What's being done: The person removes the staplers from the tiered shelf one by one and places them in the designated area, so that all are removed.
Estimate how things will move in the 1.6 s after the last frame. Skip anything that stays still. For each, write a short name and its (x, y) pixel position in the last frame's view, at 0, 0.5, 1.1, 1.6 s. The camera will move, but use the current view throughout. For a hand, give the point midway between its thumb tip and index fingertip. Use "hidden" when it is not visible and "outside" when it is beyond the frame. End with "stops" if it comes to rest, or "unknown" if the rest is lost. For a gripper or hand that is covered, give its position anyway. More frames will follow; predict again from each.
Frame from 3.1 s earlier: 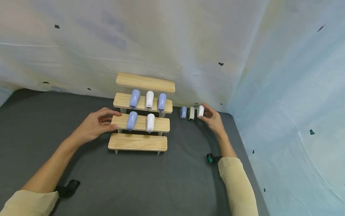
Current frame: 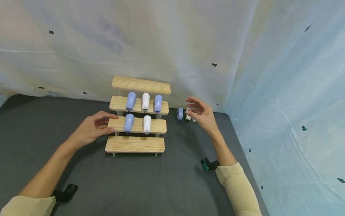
right hand: (186, 105) (176, 106) (165, 104) (158, 103)

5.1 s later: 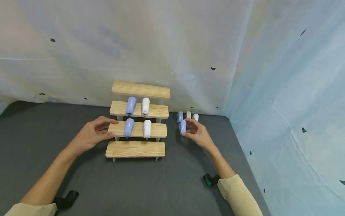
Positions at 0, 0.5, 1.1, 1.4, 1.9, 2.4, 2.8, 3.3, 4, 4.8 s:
right hand: (181, 127) (181, 128) (179, 129) (179, 129) (181, 127) (183, 119) (179, 117) (174, 112) (164, 107) (150, 105)

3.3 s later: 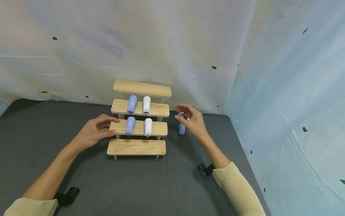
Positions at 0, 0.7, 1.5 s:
right hand: (174, 111) (165, 106) (151, 104)

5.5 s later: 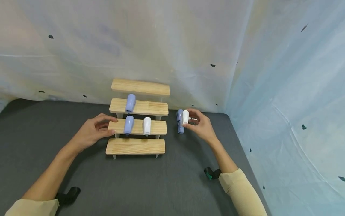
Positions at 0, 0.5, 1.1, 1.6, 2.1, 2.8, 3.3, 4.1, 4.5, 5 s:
white mini stapler: (185, 118) (188, 119) (189, 123) (189, 125) (188, 127) stops
right hand: (183, 118) (186, 120) (189, 123) (188, 125) (187, 127) (187, 127) (189, 125) (189, 119) (183, 117) (175, 112)

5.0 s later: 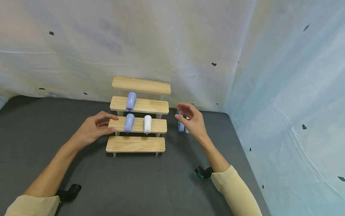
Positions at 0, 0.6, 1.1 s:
right hand: (175, 110) (161, 105) unknown

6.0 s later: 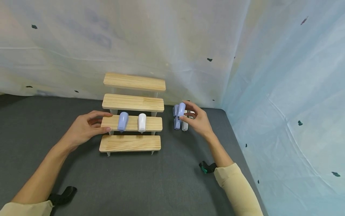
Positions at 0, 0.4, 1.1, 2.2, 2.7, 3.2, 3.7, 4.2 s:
lavender blue mini stapler: (181, 110) (186, 113) (191, 116) (193, 124) stops
right hand: (179, 110) (186, 113) (191, 117) (192, 124) (192, 125) (195, 121) (193, 118) (184, 117)

